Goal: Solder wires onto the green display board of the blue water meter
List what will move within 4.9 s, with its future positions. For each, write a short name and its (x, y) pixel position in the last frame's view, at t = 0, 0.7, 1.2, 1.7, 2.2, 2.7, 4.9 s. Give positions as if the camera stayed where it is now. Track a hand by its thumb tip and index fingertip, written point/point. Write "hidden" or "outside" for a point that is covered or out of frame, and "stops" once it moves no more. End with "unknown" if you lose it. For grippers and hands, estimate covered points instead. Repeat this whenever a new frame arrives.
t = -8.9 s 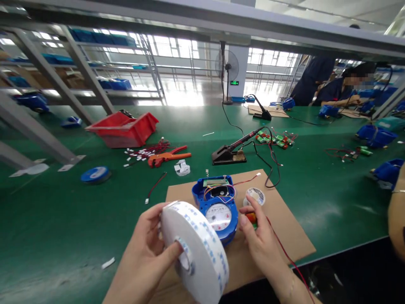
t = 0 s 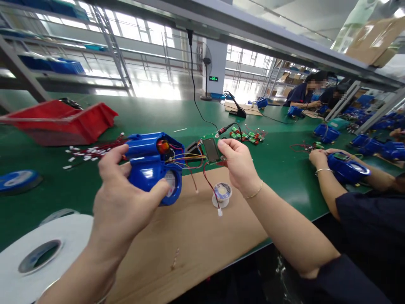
blue water meter: hidden (181, 182) (185, 184) (170, 193) stops
green display board: (212, 150) (224, 183) (222, 189) (216, 196) (211, 195) (210, 197) (213, 197)
red and black wire with white connector: (212, 187) (223, 222) (226, 227) (212, 237) (197, 227) (205, 214) hidden
right hand: (216, 142)/(217, 148) (228, 176)/(230, 182) (225, 182)/(227, 187) (218, 189)/(222, 196) (214, 188)/(218, 195) (212, 190)/(216, 197) unknown

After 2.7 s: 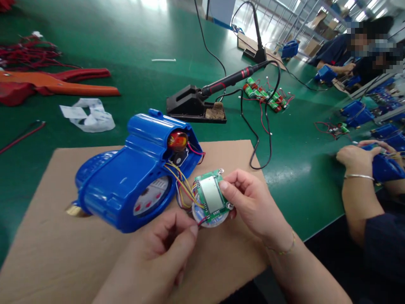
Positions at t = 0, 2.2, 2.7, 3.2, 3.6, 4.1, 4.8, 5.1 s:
black and red soldering iron: (225, 83) hidden (246, 86) (297, 159) (317, 195) (305, 236) (294, 235) (291, 235)

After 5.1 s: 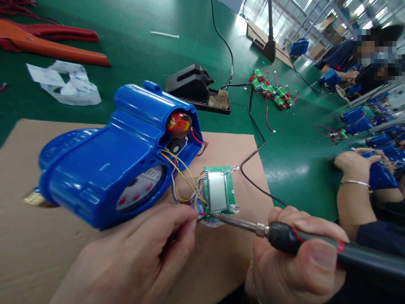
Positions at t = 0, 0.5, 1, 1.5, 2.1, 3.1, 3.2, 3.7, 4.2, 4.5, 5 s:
red and black wire with white connector: (201, 216) (201, 217) (201, 217) (201, 216) (201, 217) (201, 217) (202, 217) (196, 219) (190, 221) (192, 220) (186, 216)
black and red soldering iron: (296, 241) (296, 242) (296, 244) (295, 244) (296, 246) (297, 252) (302, 253) (309, 242) (311, 228) (311, 231) (299, 242)
right hand: (316, 243)/(304, 234) (312, 242)/(303, 233) (317, 249)/(305, 237) (314, 250)/(302, 237) (314, 255)/(304, 240) (331, 267)/(305, 244) (350, 282)/(315, 247) (355, 253)/(315, 233) (348, 233)/(311, 220) (348, 239)/(311, 224) (321, 245)/(306, 231)

